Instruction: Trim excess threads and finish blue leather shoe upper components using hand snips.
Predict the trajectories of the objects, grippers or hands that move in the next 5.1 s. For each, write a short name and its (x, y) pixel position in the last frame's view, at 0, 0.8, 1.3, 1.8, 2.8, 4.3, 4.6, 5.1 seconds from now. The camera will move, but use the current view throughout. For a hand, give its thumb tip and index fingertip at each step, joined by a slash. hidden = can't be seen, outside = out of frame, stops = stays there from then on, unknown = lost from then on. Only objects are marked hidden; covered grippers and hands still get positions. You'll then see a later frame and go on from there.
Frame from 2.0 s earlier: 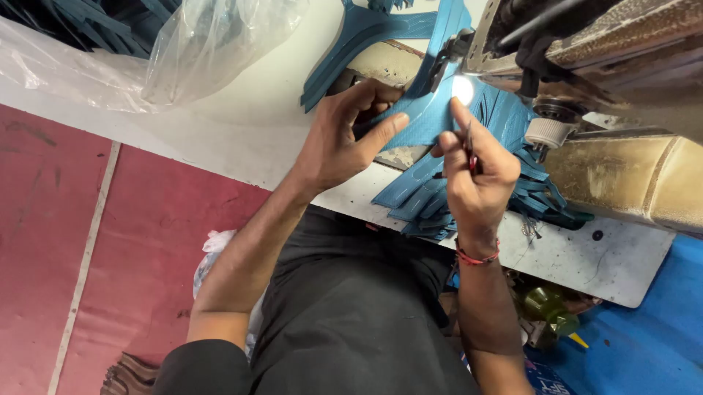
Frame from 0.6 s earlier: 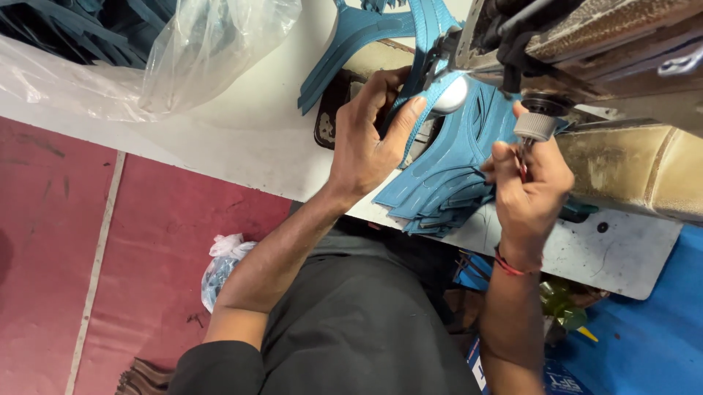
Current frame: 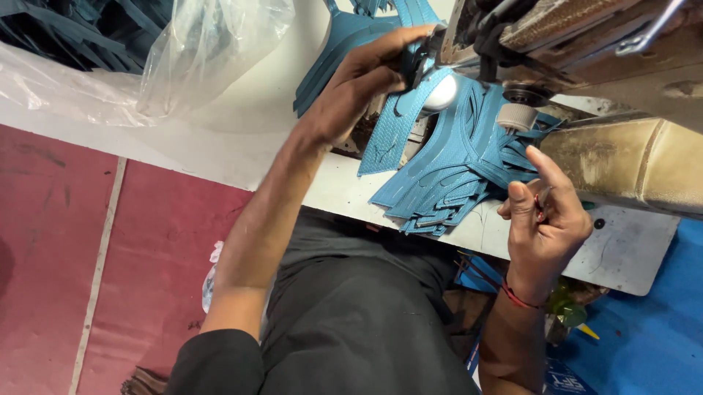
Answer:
red-handled thread snips: (538, 211) hidden hidden hidden (455, 159) (417, 201) (411, 192) (430, 172)
blue Y-shaped leather shoe upper: (420, 66) (407, 70) (411, 66) (411, 57) (407, 99) (411, 51) (414, 42) (418, 29)
left hand: (396, 76)/(417, 26) (444, 101)/(414, 58) (448, 95)/(420, 51) (403, 98)/(384, 59) (401, 144)/(390, 101) (406, 106)/(401, 62) (393, 111)/(399, 63) (385, 119)/(390, 70)

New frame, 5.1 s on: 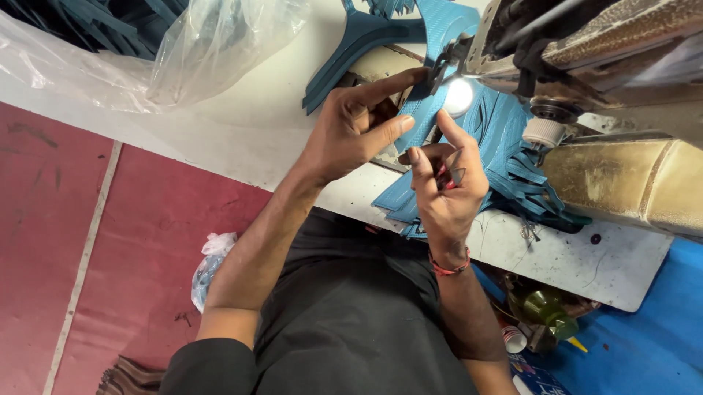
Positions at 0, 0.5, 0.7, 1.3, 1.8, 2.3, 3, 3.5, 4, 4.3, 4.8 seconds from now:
red-handled thread snips: (448, 178) (469, 147) (475, 144) (516, 195) (544, 232) (496, 210) (462, 171) (469, 164) (497, 86) (490, 78) (510, 120)
blue Y-shaped leather shoe upper: (445, 33) (447, 31) (449, 28) (463, 17) (463, 17) (463, 17) (463, 17) (463, 17) (463, 17) (463, 17) (468, 9)
blue Y-shaped leather shoe upper: hidden hidden hidden (466, 149) (476, 149) (460, 182) (418, 179) (425, 156) (429, 148) (434, 140) (434, 140)
left hand: (407, 122)/(417, 73) (417, 96)/(428, 46) (421, 86)/(431, 42) (419, 95)/(410, 58) (461, 176)/(458, 138) (435, 192)/(439, 152) (431, 125)/(427, 88) (441, 109)/(439, 67) (443, 99)/(441, 53) (439, 46)/outside (456, 34)/(471, 14)
right hand: (416, 152)/(441, 114) (428, 124)/(454, 88) (439, 122)/(459, 87) (467, 195)/(470, 176) (534, 202)/(528, 190) (464, 188)/(470, 185) (428, 158)/(426, 146) (457, 156)/(465, 127) (506, 99)/(521, 89) (517, 89)/(508, 67) (499, 115)/(515, 96)

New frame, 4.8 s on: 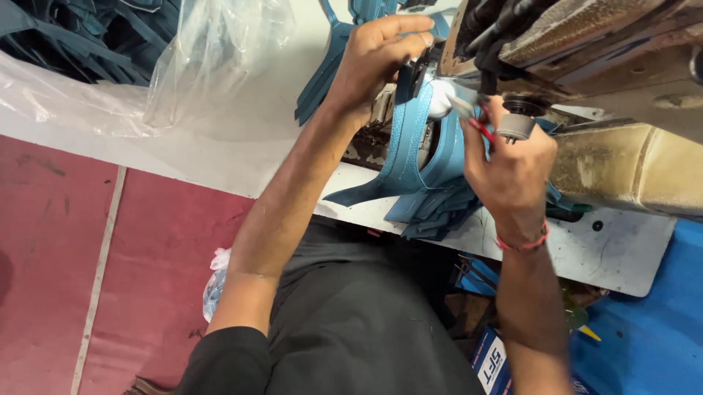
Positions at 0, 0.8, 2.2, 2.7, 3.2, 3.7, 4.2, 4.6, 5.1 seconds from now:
red-handled thread snips: (475, 122) (461, 248) (603, 181) (614, 184) (615, 196) (609, 193) (608, 185) (617, 184) (445, 211)
blue Y-shaped leather shoe upper: (423, 22) (248, 228) (494, 190) (510, 188) (508, 190) (504, 190) (497, 188) (496, 181) (503, 188)
left hand: (418, 45)/(432, 25) (229, 240)/(197, 236) (421, 186)/(443, 170) (415, 176)/(436, 159) (407, 177)/(425, 163) (411, 187)/(425, 170) (419, 195)/(428, 175) (415, 185)/(435, 164) (422, 193)/(446, 160)
right hand: (464, 118)/(477, 99) (419, 239)/(430, 209) (590, 152)/(588, 166) (606, 155)/(605, 170) (606, 169)/(601, 175) (599, 169)/(599, 166) (596, 160)/(600, 168) (590, 178)/(631, 161) (438, 214)/(462, 190)

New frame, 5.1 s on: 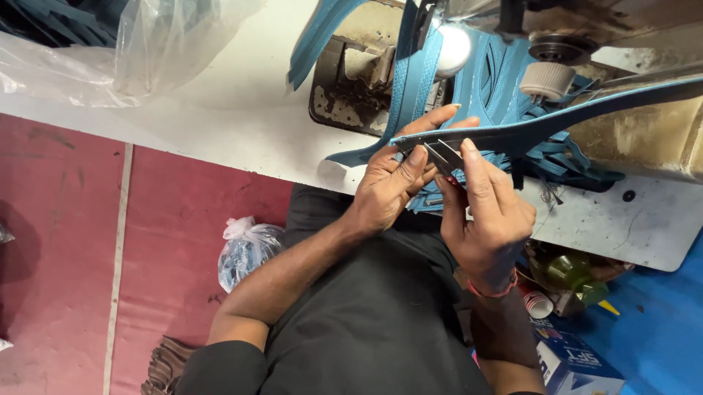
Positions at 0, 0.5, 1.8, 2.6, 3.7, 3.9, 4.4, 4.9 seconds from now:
red-handled thread snips: (448, 168) (443, 166) (439, 161) (457, 162) (452, 163) (458, 170) (467, 165) (469, 165)
blue Y-shaped leather shoe upper: (516, 135) (507, 133) (486, 129) (503, 129) (505, 123) (515, 131) (518, 126) (507, 129)
left hand: (420, 148)/(450, 108) (416, 153)/(446, 118) (429, 155)/(441, 106) (410, 148)/(447, 114) (417, 157)/(447, 121) (414, 151)/(456, 135) (412, 142)/(449, 124) (411, 146)/(447, 123)
right hand: (440, 172)/(467, 142) (440, 170)/(461, 138) (443, 168)/(454, 143) (449, 171)/(472, 138) (442, 171)/(463, 141) (446, 173)/(469, 152) (455, 167)/(468, 154) (450, 165)/(467, 146)

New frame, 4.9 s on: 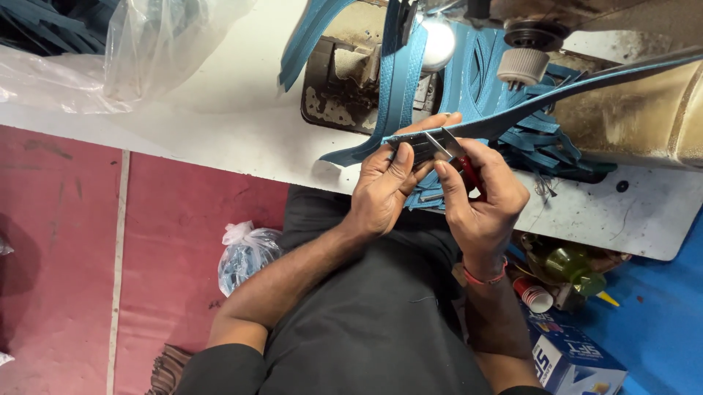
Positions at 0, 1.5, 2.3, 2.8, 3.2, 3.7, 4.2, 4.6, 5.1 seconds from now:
red-handled thread snips: (460, 160) (468, 158) (465, 158) (455, 166) (458, 160) (477, 177) (556, 157) (516, 167) (500, 176)
blue Y-shaped leather shoe upper: (497, 123) (501, 127) (492, 123) (479, 127) (497, 128) (501, 129) (484, 151) (455, 164) (440, 150)
left hand: (401, 142)/(437, 118) (391, 139)/(430, 117) (406, 148)/(434, 123) (410, 143)/(429, 132) (418, 149)/(435, 136) (414, 142)/(437, 136) (377, 134)/(395, 123) (438, 172)/(440, 137) (426, 159)/(431, 130)
right hand: (442, 161)/(458, 141) (448, 158)/(472, 136) (450, 155)/(467, 133) (451, 161)/(471, 147) (447, 156)/(468, 150) (492, 174)/(487, 154) (533, 136)/(532, 127) (486, 146)/(481, 165) (482, 162)/(510, 145)

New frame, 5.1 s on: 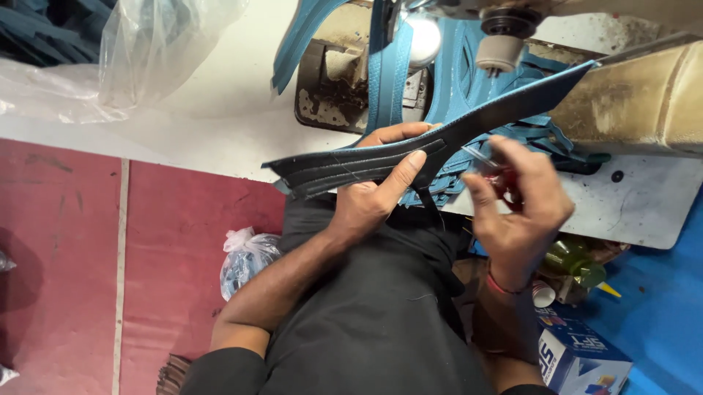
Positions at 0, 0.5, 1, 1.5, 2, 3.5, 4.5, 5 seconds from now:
red-handled thread snips: (494, 172) (462, 157) (458, 157) (452, 155) (434, 148) (477, 153) (457, 147) (474, 163)
blue Y-shaped leather shoe upper: (434, 148) (429, 152) (427, 152) (427, 150) (420, 150) (389, 156) (376, 171) (384, 163)
left hand: (420, 158)/(424, 128) (418, 161)/(424, 129) (420, 159)/(417, 118) (418, 159)/(426, 128) (417, 160)/(411, 112) (411, 157)/(421, 120) (408, 159)/(420, 131) (415, 173)/(429, 148)
right hand: (475, 159)/(503, 141) (449, 161)/(474, 137) (448, 159)/(471, 134) (445, 150)/(469, 135) (440, 147)/(452, 126) (463, 155)/(493, 120) (453, 152)/(469, 121) (471, 181)/(484, 126)

